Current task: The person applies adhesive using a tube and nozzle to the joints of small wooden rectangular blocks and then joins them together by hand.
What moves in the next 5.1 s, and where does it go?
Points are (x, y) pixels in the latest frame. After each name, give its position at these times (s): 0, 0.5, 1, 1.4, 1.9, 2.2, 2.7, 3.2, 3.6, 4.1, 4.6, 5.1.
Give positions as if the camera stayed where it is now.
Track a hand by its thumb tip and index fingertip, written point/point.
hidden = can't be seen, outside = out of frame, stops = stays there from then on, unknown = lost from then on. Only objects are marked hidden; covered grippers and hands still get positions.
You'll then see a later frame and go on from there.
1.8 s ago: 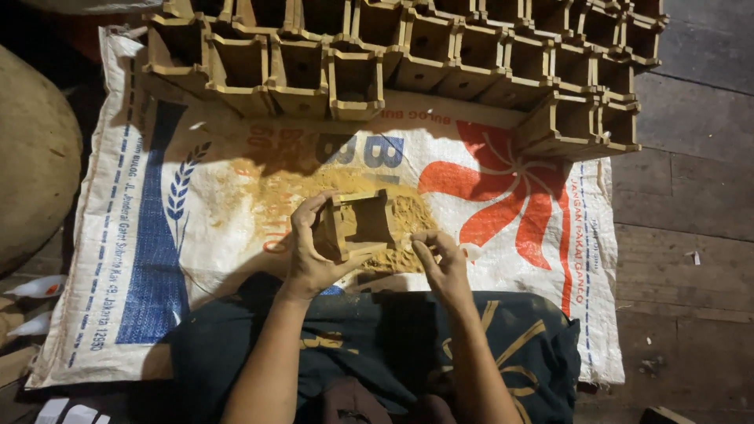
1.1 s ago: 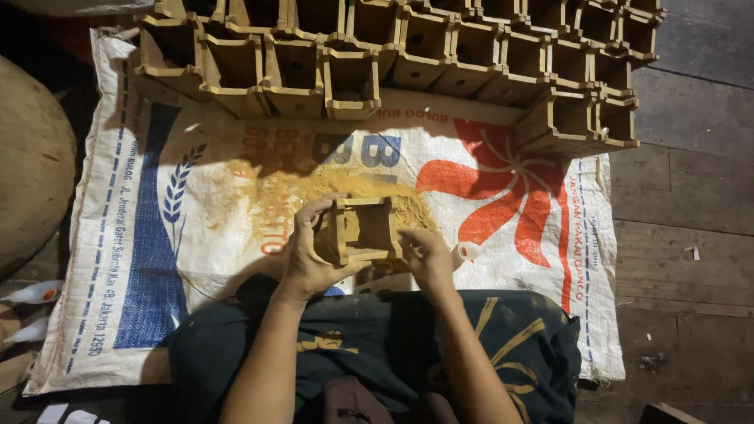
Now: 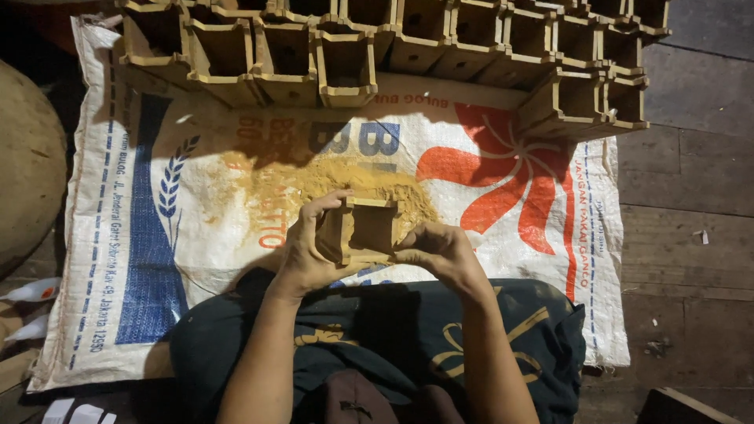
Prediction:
hollow wooden box: (363, 232) (360, 227) (364, 222) (363, 219) (364, 218) (359, 217) (351, 213) (355, 216) (368, 218) (372, 222) (366, 222) (357, 219)
left hand: (371, 264)/(339, 204) (373, 259)/(333, 201) (373, 245)/(342, 201) (376, 244)/(345, 203) (375, 238)/(343, 202) (374, 237)/(338, 201) (363, 233)/(326, 198) (372, 234)/(335, 201) (378, 240)/(348, 208) (382, 246)/(357, 209) (374, 248)/(344, 208) (374, 243)/(334, 205)
right hand: (387, 261)/(393, 248) (397, 230)/(398, 230) (406, 240)/(403, 237) (380, 246)/(376, 249) (372, 251)/(355, 246) (368, 258)/(359, 260) (419, 239)/(408, 232) (416, 235)/(412, 237) (361, 254)/(364, 252) (355, 254)/(363, 246) (455, 225)/(442, 223) (458, 237)/(499, 228)

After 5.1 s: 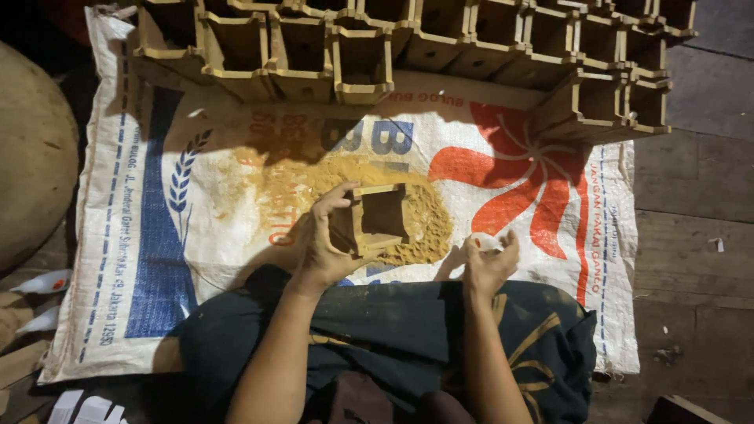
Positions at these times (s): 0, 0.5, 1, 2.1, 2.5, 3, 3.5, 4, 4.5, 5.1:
hollow wooden box: (373, 219) (365, 212) (365, 212) (365, 214) (365, 214) (366, 214) (385, 228) (399, 237) stops
white glue bottle with nozzle: (481, 246) (461, 246) (437, 254) (429, 257) (428, 257) (428, 257) (459, 249) stops
left hand: (389, 244)/(350, 204) (383, 242)/(333, 197) (382, 244)/(336, 197) (384, 246)/(339, 198) (383, 245)/(341, 199) (383, 245)/(341, 199) (394, 264)/(358, 209) (408, 261)/(378, 221) (403, 260)/(379, 223) (401, 263)/(377, 222)
right hand: (470, 239)/(512, 230) (447, 250)/(468, 236) (433, 256)/(443, 244) (428, 255)/(435, 252) (428, 256)/(433, 251) (431, 256)/(435, 254) (454, 247)/(464, 242) (457, 248)/(460, 237) stops

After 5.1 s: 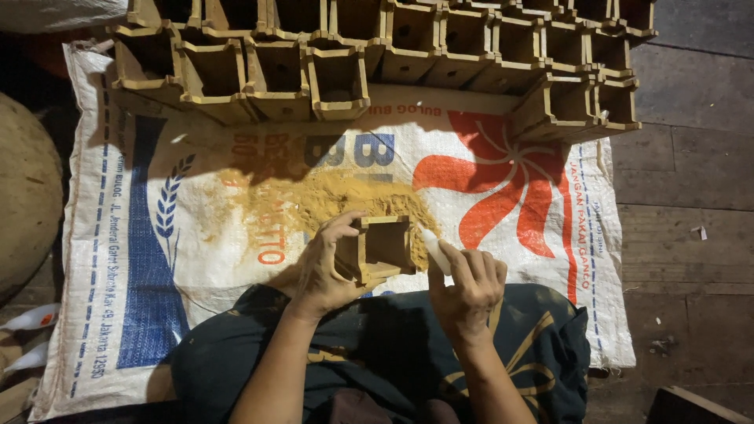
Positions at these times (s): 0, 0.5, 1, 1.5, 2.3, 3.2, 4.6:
hollow wooden box: (379, 249) (379, 248) (383, 250) (381, 250) (354, 233) (357, 235) (488, 124)
white glue bottle with nozzle: (437, 252) (439, 252) (402, 253) (398, 252) (384, 280) (390, 278) (523, 241)
left hand: (385, 272)/(357, 234) (390, 275)/(358, 235) (390, 269)/(364, 237) (387, 268)/(367, 236) (370, 251)/(330, 220) (374, 256)/(334, 220) (488, 154)/(440, 103)
right hand: (437, 251)/(440, 244) (439, 251)/(443, 243) (400, 253)/(407, 246) (400, 253)/(402, 244) (382, 282)/(389, 273) (389, 277)/(395, 271) (518, 242)/(521, 235)

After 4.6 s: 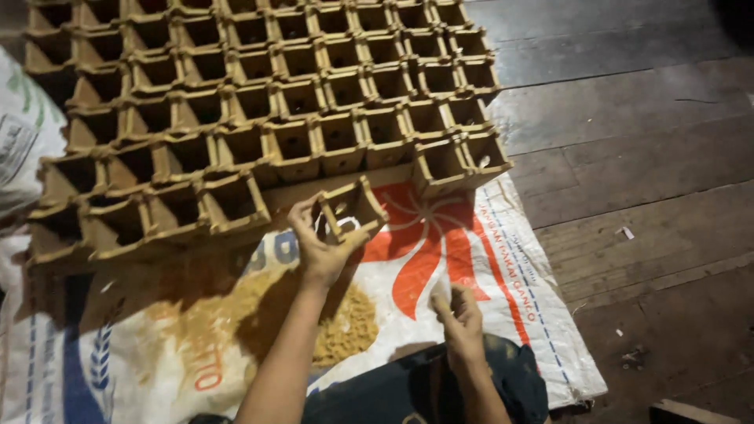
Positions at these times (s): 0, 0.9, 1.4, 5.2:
hollow wooden box: (349, 212) (397, 174) stops
white glue bottle with nozzle: (443, 294) (431, 292) (422, 294) hidden
left hand: (369, 232)/(312, 202) (396, 200)/(366, 159) (387, 227)/(360, 196) unknown
right hand: (437, 298)/(441, 289) (426, 293)/(426, 289) (414, 298)/(424, 290) (460, 29)/(448, 2)

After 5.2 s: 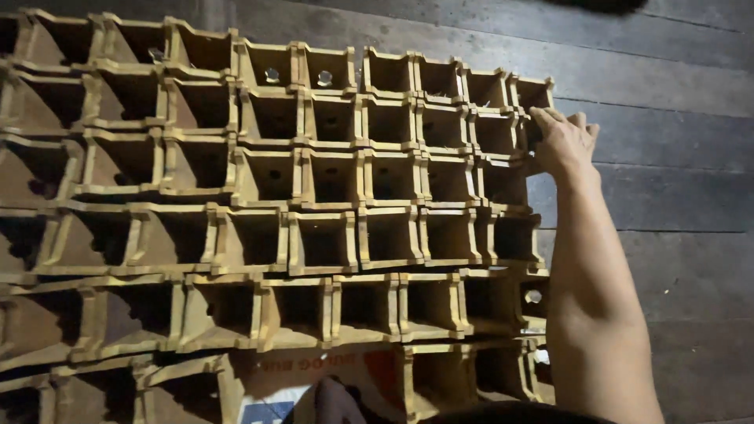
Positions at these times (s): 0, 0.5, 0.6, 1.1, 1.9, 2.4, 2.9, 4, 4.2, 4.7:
hollow wooden box: (533, 135) (608, 202) (638, 223) outside outside outside stops
hollow wooden box: (531, 97) (655, 163) (696, 181) outside outside outside stops
hollow wooden box: (100, 398) (100, 398) (100, 398) (100, 398) (100, 398) (100, 398) (100, 398) (11, 389) stops
hollow wooden box: outside outside outside outside outside outside (102, 406) (102, 376) (98, 387) (98, 387)
hollow wooden box: (188, 395) (188, 395) (188, 395) (188, 395) (188, 395) (188, 395) (188, 395) (190, 359) (188, 371) (188, 371)
right hand: (539, 147)/(533, 112) (635, 194)/(645, 188) (678, 222)/(692, 212) outside outside outside (56, 413)/outside (188, 390)/(189, 387) (210, 409)/(188, 381) outside

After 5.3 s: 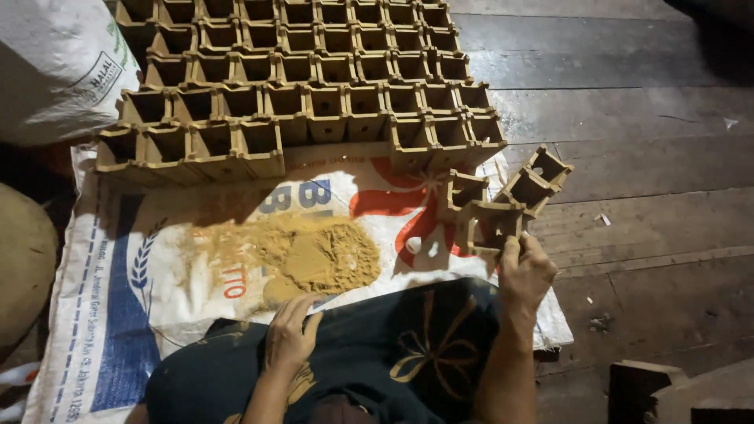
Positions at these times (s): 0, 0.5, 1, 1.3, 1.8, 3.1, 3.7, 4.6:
hollow wooden box: (491, 230) (333, 279) (267, 266) (294, 268) (328, 269) (319, 281) stops
left hand: (319, 312)/(321, 296) (335, 303)/(336, 302) (254, 280)/(257, 296) (274, 277)/(274, 294) (301, 291)/(308, 292) (311, 287)/(304, 298) (308, 288)/(303, 298) (320, 292)/(302, 299)
right hand: (516, 238)/(507, 249) (353, 272)/(359, 266) (340, 282)/(339, 261) (336, 292)/(343, 278) (364, 250)/(362, 255) (342, 271)/(347, 258) (345, 266)/(346, 253) (370, 272)/(371, 273)

